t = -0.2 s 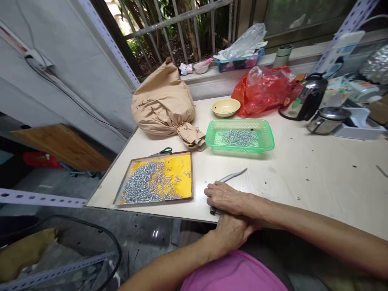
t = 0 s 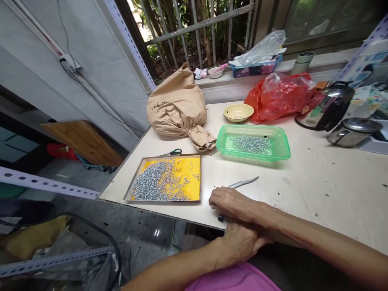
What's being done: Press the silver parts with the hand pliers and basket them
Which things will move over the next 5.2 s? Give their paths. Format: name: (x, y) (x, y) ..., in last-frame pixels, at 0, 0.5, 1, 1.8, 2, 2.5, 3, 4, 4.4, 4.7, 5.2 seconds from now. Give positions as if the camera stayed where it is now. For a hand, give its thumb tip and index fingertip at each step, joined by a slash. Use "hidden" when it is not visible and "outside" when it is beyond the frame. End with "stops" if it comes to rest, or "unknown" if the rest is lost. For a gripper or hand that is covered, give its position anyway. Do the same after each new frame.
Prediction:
silver hand press pliers: (233, 198) (236, 207) (235, 202) (235, 201) (234, 200) (234, 200) (236, 200) (237, 199) (246, 202) (247, 201) (245, 198)
left hand: (275, 246)/(271, 219) (193, 177)/(198, 176) (192, 175)/(192, 180) (222, 199)/(220, 197) (228, 206)/(223, 204) (228, 208)/(220, 207) (228, 209)/(220, 208) (239, 211)/(241, 196) (246, 211)/(252, 190) (252, 206)/(252, 200) (253, 211)/(256, 197)
right hand: (214, 202)/(214, 207) (253, 148)/(249, 141) (250, 205)/(244, 205) (251, 211)/(248, 210) (251, 210)/(250, 211) (252, 211)/(249, 210) (250, 220)/(244, 184) (247, 209)/(247, 194) (260, 216)/(259, 199) (259, 206)/(259, 202) (258, 207)/(258, 194)

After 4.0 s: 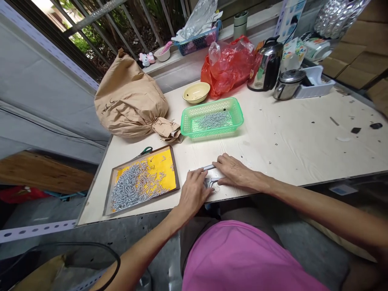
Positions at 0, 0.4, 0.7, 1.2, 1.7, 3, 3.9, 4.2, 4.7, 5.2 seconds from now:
silver hand press pliers: (210, 177) (218, 176) (219, 175) (216, 173) (209, 180) (212, 182) stops
left hand: (210, 186)/(209, 174) (218, 184)/(219, 165) (221, 178)/(221, 173) (222, 182)/(222, 170) (239, 202)/(235, 183) (174, 172)/(179, 171) (160, 182)/(163, 179) (172, 174)/(170, 174) (169, 171)/(170, 171) (163, 181)/(164, 182)
right hand: (218, 182)/(215, 169) (228, 184)/(225, 170) (226, 176)/(226, 172) (225, 177)/(224, 166) (213, 162)/(213, 162) (213, 135)/(210, 131) (178, 165)/(177, 167) (176, 171)/(174, 171) (173, 172)/(172, 174) (159, 176)/(159, 179)

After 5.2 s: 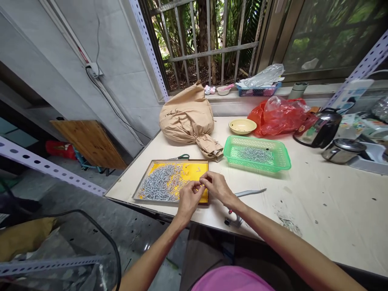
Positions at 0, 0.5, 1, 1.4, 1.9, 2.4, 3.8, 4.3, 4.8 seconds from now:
silver hand press pliers: (242, 210) (242, 210) (242, 210) (242, 210) (241, 207) (240, 204) (246, 204) (250, 206) (245, 204)
small silver metal part: (201, 184) (199, 193) (202, 197) (231, 224) (230, 208) (232, 210) hidden hidden hidden
left hand: (203, 186)/(202, 187) (203, 195)/(199, 199) (206, 196)/(205, 200) (233, 221)/(230, 223) (234, 206)/(229, 211) (236, 211)/(230, 215) (250, 212)/(252, 195) (254, 209)/(250, 203) (262, 223)/(263, 207)
right hand: (202, 180)/(201, 183) (199, 190)/(197, 191) (202, 198)/(196, 193) (234, 226)/(225, 214) (257, 216)/(252, 212) (255, 209)/(250, 208) (257, 212)/(254, 196) (259, 206)/(260, 206) (258, 201)/(257, 197)

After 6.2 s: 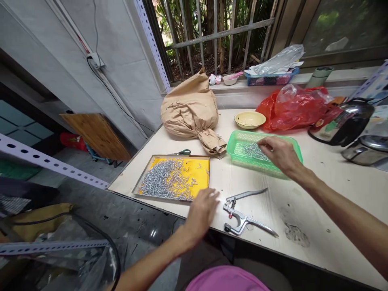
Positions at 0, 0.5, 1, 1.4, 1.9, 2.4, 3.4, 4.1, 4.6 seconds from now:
silver hand press pliers: (244, 214) (244, 214) (245, 211) (245, 209) (246, 209) (246, 208) (246, 210) (254, 211) (254, 211)
small silver metal part: hidden hidden (208, 172) (231, 214) (232, 217) (231, 219) (232, 220) hidden hidden
right hand: (259, 147)/(257, 147) (259, 203)/(253, 204) (254, 219)/(251, 221) (255, 218)/(255, 220) (255, 217)/(256, 220) (256, 217)/(256, 220) (258, 223)/(257, 202) (264, 228)/(264, 206) (262, 214)/(263, 213)

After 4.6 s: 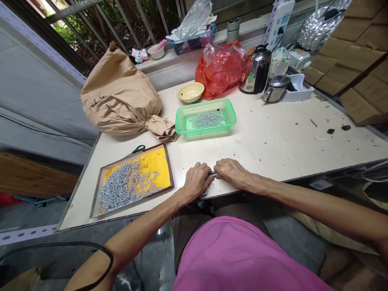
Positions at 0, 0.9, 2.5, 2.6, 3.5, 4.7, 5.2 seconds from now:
silver hand press pliers: (212, 176) (202, 182) (186, 195) (186, 195) (194, 182) (200, 178) (200, 177)
left hand: (213, 178)/(210, 175) (228, 202)/(224, 187) (140, 178)/(142, 169) (150, 163)/(154, 158) (161, 164)/(163, 167) (194, 188)/(189, 193) (193, 188)/(190, 194)
right hand: (217, 176)/(218, 175) (204, 160)/(205, 161) (227, 196)/(221, 182) (222, 191)/(215, 180) (183, 181)/(182, 183) (211, 183)/(213, 181) (211, 181)/(212, 181)

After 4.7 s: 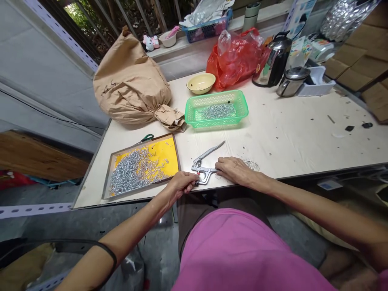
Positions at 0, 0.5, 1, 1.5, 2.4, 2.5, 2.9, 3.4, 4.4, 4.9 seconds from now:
silver hand press pliers: (208, 167) (208, 167) (208, 168) (206, 169) (213, 164) (213, 164) (209, 158) (201, 166) stops
left hand: (201, 176)/(196, 181) (200, 177)/(197, 182) (202, 179)/(195, 184) (200, 179)/(195, 186) (215, 168)/(212, 160) (215, 167)/(212, 161) (212, 163)/(210, 153) (229, 183)/(229, 172) (164, 161)/(163, 163) (157, 161)/(160, 165)
right hand: (218, 172)/(220, 172) (218, 171)/(219, 171) (217, 176)/(212, 153) (217, 173)/(214, 158) (220, 165)/(220, 159) (219, 163)/(219, 159) (217, 162)/(216, 153) (205, 152)/(204, 152) (185, 168)/(180, 170) (159, 163)/(154, 162)

